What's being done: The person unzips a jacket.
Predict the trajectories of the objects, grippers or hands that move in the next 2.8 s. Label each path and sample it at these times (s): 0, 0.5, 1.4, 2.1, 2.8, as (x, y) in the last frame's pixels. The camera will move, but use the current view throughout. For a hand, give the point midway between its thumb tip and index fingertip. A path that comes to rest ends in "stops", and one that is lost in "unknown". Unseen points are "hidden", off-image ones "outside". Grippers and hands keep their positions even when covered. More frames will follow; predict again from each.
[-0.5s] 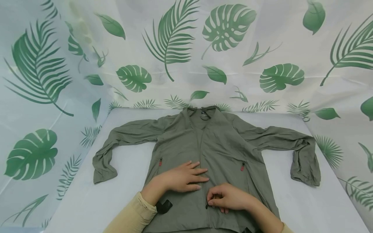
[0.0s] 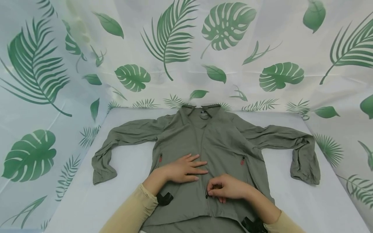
right hand: (215, 194) (216, 191) (217, 203) (216, 201) (215, 198)

